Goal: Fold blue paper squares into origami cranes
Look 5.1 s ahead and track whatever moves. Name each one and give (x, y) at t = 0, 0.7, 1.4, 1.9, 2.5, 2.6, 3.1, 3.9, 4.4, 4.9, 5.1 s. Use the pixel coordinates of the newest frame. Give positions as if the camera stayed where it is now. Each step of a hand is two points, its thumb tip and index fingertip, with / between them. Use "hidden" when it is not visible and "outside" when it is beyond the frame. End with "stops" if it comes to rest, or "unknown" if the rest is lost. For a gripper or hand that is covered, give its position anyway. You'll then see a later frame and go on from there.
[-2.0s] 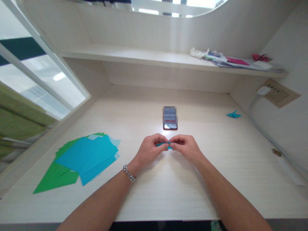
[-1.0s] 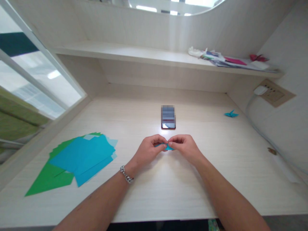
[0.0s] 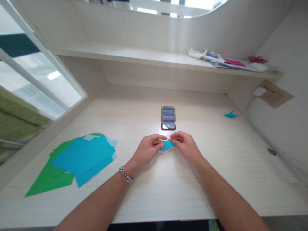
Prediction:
partly folded blue paper crane: (167, 146) (168, 139) (167, 145) (167, 145) (166, 145) (167, 145) (167, 148) (166, 139) (166, 135) stops
left hand: (166, 145)/(168, 140) (165, 142)/(167, 135) (166, 144)/(167, 143) (167, 145)/(167, 144) (166, 143)/(167, 142) (166, 143)/(167, 142) (165, 144)/(165, 139) (165, 142)/(163, 133) (166, 140)/(165, 138) (167, 141)/(166, 140) (167, 141)/(167, 139)
right hand: (172, 140)/(171, 138) (168, 139)/(166, 137) (168, 144)/(166, 142) (168, 144)/(166, 143) (168, 143)/(166, 143) (167, 143)/(166, 145) (167, 144)/(167, 148) (169, 140)/(169, 141) (170, 138)/(169, 136) (170, 139)/(170, 139) (169, 140)/(168, 140)

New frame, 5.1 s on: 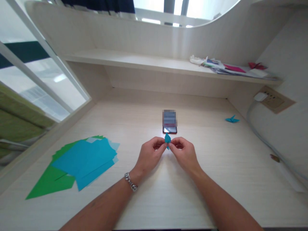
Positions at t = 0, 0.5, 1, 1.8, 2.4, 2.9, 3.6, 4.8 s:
partly folded blue paper crane: (167, 140) (167, 139) (172, 137) (169, 140) (167, 145) (167, 148) (167, 152) (167, 149)
left hand: (169, 145)/(169, 144) (167, 145)/(168, 144) (170, 148)/(175, 145) (167, 145)/(167, 144) (167, 145)/(166, 143) (169, 147)/(166, 140) (170, 149)/(167, 140) (168, 147)/(163, 139)
right hand: (170, 144)/(170, 144) (171, 146)/(167, 142) (172, 140)/(171, 140) (170, 143)/(168, 141) (168, 145)/(167, 144) (168, 144)/(168, 144) (169, 145)/(170, 146) (166, 148)/(168, 149)

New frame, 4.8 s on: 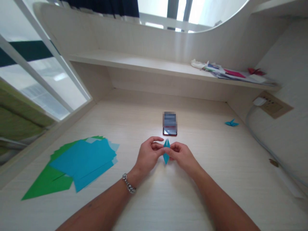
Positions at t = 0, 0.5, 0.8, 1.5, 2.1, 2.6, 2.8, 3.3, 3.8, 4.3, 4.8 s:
partly folded blue paper crane: (167, 151) (165, 145) (166, 149) (169, 145) (168, 148) (169, 151) (169, 151) (168, 151) (168, 152) (168, 150) (167, 143)
left hand: (168, 149)/(163, 141) (166, 145)/(160, 137) (169, 150)/(168, 148) (169, 148)/(166, 145) (169, 148)/(169, 147) (169, 151)/(168, 151) (169, 151)/(170, 151) (169, 151)/(169, 147) (170, 152)/(169, 149) (170, 151)/(165, 146) (166, 146)/(164, 143)
right hand: (166, 150)/(168, 151) (167, 147)/(169, 148) (171, 149)/(171, 147) (170, 146)/(171, 142) (169, 149)/(170, 146) (171, 151)/(170, 149) (171, 150)/(170, 149) (170, 151)/(169, 148) (170, 151)/(169, 149) (168, 151)/(172, 144) (167, 150)/(165, 144)

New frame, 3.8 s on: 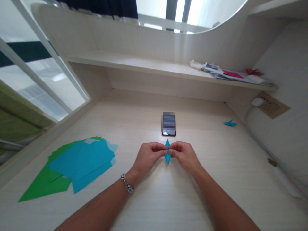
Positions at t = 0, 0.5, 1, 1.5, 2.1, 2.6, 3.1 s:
partly folded blue paper crane: (167, 152) (167, 150) (166, 143) (167, 144) (169, 155) stops
left hand: (169, 152)/(168, 149) (169, 151)/(164, 146) (165, 146)/(163, 143) (167, 148)/(168, 145) (167, 152)/(168, 150) stops
right hand: (169, 151)/(168, 150) (167, 151)/(171, 144) (166, 150)/(164, 144) (168, 147)/(166, 145) (171, 152)/(170, 148) (171, 152)/(170, 149) (170, 153)/(169, 151)

